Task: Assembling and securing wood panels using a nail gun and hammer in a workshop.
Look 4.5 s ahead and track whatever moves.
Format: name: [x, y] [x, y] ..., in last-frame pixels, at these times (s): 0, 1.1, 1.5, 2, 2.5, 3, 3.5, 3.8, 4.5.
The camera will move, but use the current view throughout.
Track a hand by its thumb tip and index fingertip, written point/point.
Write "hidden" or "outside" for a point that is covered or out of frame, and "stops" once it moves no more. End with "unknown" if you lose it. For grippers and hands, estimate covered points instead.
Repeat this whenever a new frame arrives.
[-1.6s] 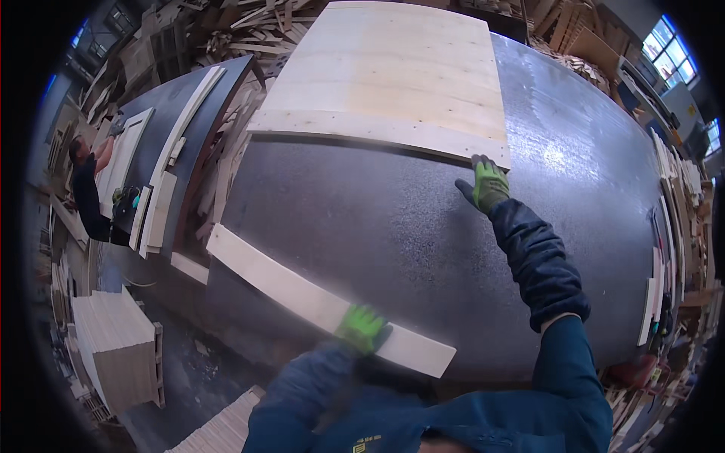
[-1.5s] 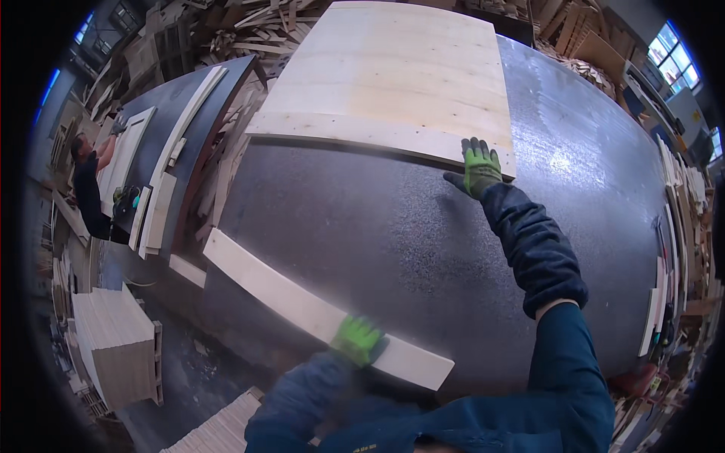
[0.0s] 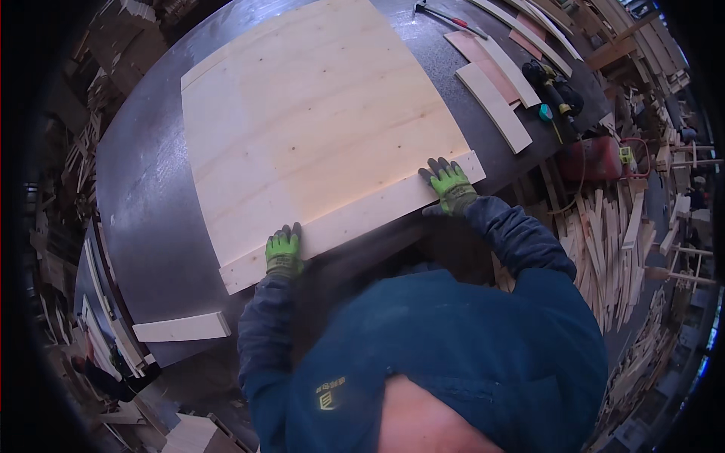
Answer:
plywood panel with nailed batten: [323, 136] [311, 117] stops
long pale wood strip: [527, 32] [527, 32] [527, 32] [511, 22] [525, 27] [472, 70] [421, 65] [404, 73] [414, 123]
left hand: [310, 258]/[300, 221] [336, 249]/[318, 226] [428, 143]/[417, 118] [440, 125]/[422, 106] [441, 134]/[422, 115] [461, 189]/[439, 162] [433, 202]/[427, 168] [392, 212]/[393, 183] [438, 186]/[411, 171]
right hand: [432, 209]/[431, 166] [471, 186]/[486, 179] [549, 89]/[558, 83] [561, 76]/[567, 60] [567, 67]/[554, 70] [503, 118]/[489, 126] [443, 144]/[453, 144] [426, 162]/[434, 162] [434, 178]/[436, 185]

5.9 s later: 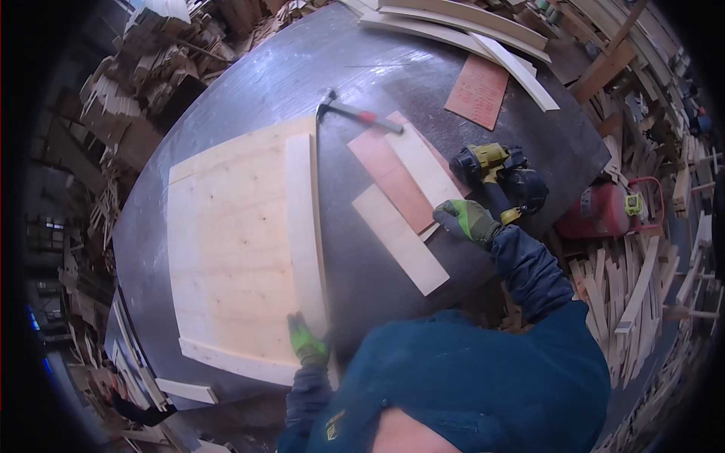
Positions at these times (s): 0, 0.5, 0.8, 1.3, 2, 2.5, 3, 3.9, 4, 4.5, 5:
plywood panel with nailed batten: [240, 255] [240, 205] [266, 187] [257, 199] [254, 208] stops
long pale wood strip: [304, 238] [304, 200] [318, 191] stops
long pale wood strip: [442, 34] [442, 34] [458, 26] [415, 69] [422, 44] [408, 46] [385, 53] [287, 104] [285, 124] [287, 138] [294, 142]
claw hammer with red band: [357, 114] [357, 114] [357, 114] [357, 114] [374, 119] [488, 124] stops
left hand: [339, 328]/[301, 311] [328, 204]/[293, 194] [332, 208]/[302, 194] [333, 211]/[303, 198] [330, 209]/[304, 195] [330, 211]/[304, 197] [337, 212]/[308, 200] [343, 210]/[314, 198] stops
right hand: [442, 215]/[446, 213] [497, 82]/[504, 82] [498, 56]/[499, 42] [497, 79]/[486, 64] [396, 108]/[391, 102] [465, 68]/[471, 47] [403, 61]/[406, 41] [328, 113]/[325, 92] [314, 131]/[313, 110] [316, 143]/[311, 122] [324, 125]/[323, 125]

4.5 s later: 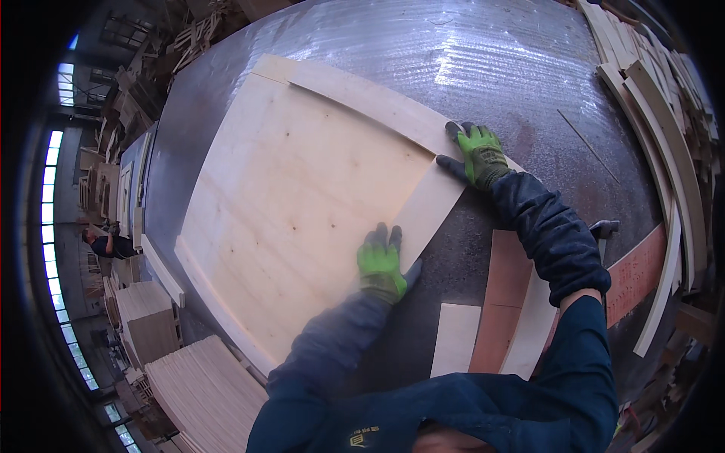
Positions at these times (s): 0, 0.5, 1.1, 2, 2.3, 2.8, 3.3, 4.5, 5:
plywood panel with nailed batten: [304, 190] [304, 190] [304, 190] [304, 190] [304, 190] [304, 190] [304, 190] [304, 190] [278, 249]
long pale wood strip: [397, 238] [397, 238] [397, 238] [397, 238] [397, 238] [397, 238] [377, 313] [245, 275] [467, 334]
long pale wood strip: [413, 119] [418, 123] [414, 117] [416, 116] [417, 116] [424, 110] [604, 202] [541, 313] [541, 313]
left hand: [421, 261]/[398, 226] [417, 262]/[396, 226] [415, 255]/[394, 219] [417, 254]/[395, 218] [415, 254]/[393, 218] [413, 251]/[392, 216] [452, 279]/[428, 238] [283, 356]/[277, 313] [292, 366]/[277, 344]
right hand: [445, 158]/[458, 122] [469, 134]/[466, 129] [457, 122]/[454, 120] [459, 117]/[466, 122] [458, 118]/[463, 117] [492, 187]/[502, 139] [655, 308]/[668, 286] [282, 367]/[298, 346] [468, 395]/[472, 385]

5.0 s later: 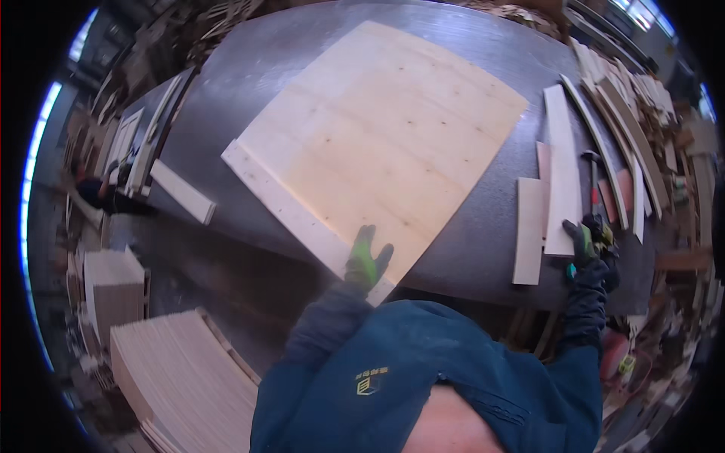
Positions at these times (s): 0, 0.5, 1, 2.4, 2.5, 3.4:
plywood panel with nailed batten: [374, 147] [394, 179] stops
pale wood strip with knot: [181, 190] [181, 190] [197, 194] [450, 230] [448, 230] [402, 244]
left hand: [395, 247]/[376, 226] [241, 235]/[221, 242] [231, 205]/[214, 218] [365, 309]/[368, 310] [361, 308]/[365, 309] [360, 280]/[337, 254]
right hand: [570, 223]/[565, 226] [557, 236]/[564, 224] [529, 327]/[536, 319] [442, 266]/[419, 239] [441, 266]/[418, 241] [406, 256]/[380, 243]

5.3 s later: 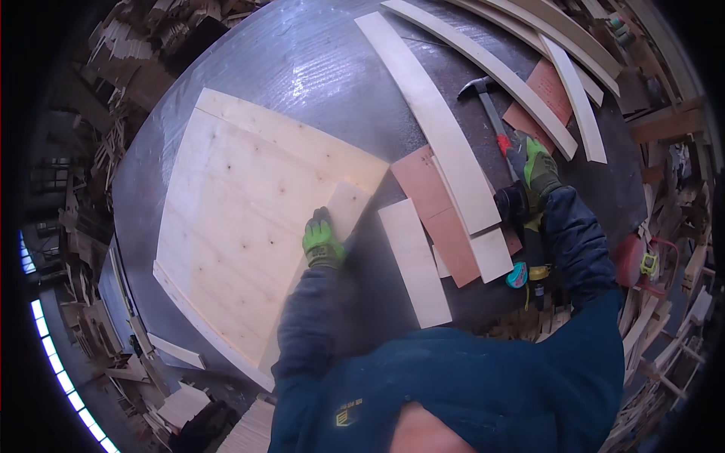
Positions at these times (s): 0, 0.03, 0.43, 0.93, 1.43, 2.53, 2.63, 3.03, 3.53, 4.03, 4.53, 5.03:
plywood panel with nailed batten: [255, 221] [255, 221] [255, 221] [255, 221] [255, 221] [255, 221] [255, 221] [255, 221] [279, 242] [257, 273] [240, 272] [245, 260]
long pale wood strip: [436, 116] [436, 116] [433, 115] [298, 139] [308, 140] [319, 130] [331, 122] [480, 59] [479, 77] stops
pale wood strip with knot: [312, 266] [312, 266] [312, 266] [312, 266] [312, 266] [312, 266] [312, 266] [312, 266] [312, 266] [319, 306] [323, 226] [327, 239]
left hand: [357, 233]/[325, 209] [355, 235]/[322, 211] [359, 236]/[326, 211] [360, 238]/[329, 213] [355, 236]/[327, 210] [358, 225]/[330, 201] [357, 229]/[327, 208] [353, 247]/[319, 225] [278, 379]/[267, 389] [257, 383]/[272, 380] [311, 358]/[328, 358] [335, 288]/[305, 262]
right hand: [513, 149]/[526, 135] [497, 151]/[510, 137] [445, 172]/[462, 135] [348, 187]/[354, 147] [370, 189]/[381, 162] [394, 171]/[390, 132] [418, 155]/[410, 123] [601, 112]/[600, 85] [427, 300]/[427, 287] [317, 326]/[325, 330] [322, 240]/[330, 243] [375, 314]/[381, 306]

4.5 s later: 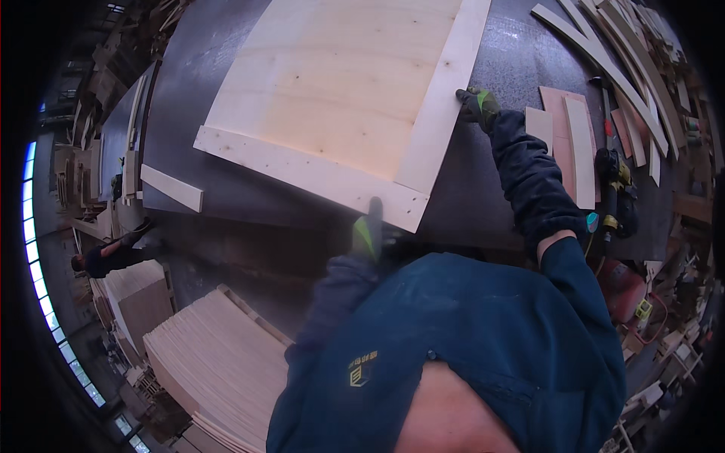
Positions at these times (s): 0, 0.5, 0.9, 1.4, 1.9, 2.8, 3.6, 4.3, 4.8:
plywood panel with nailed batten: [334, 85] [363, 66] stops
pale wood strip with knot: [444, 91] [464, 93] [459, 93] [460, 89] [465, 87] [472, 80] [481, 87] [489, 49] [489, 49]
left hand: [379, 204]/[391, 218] [467, 128]/[440, 95] [487, 116]/[459, 70] [483, 115]/[454, 72] [483, 114]/[454, 71] [482, 112]/[454, 69] [484, 116]/[457, 73] [474, 115]/[448, 73] [464, 113]/[438, 73]
right hand: [458, 91]/[460, 99] [472, 187]/[475, 185] [441, 176]/[474, 168] [447, 176]/[472, 171] [446, 176]/[469, 170] [448, 174]/[469, 167] [448, 178]/[468, 172] [444, 179]/[464, 170] [597, 166]/[615, 166]

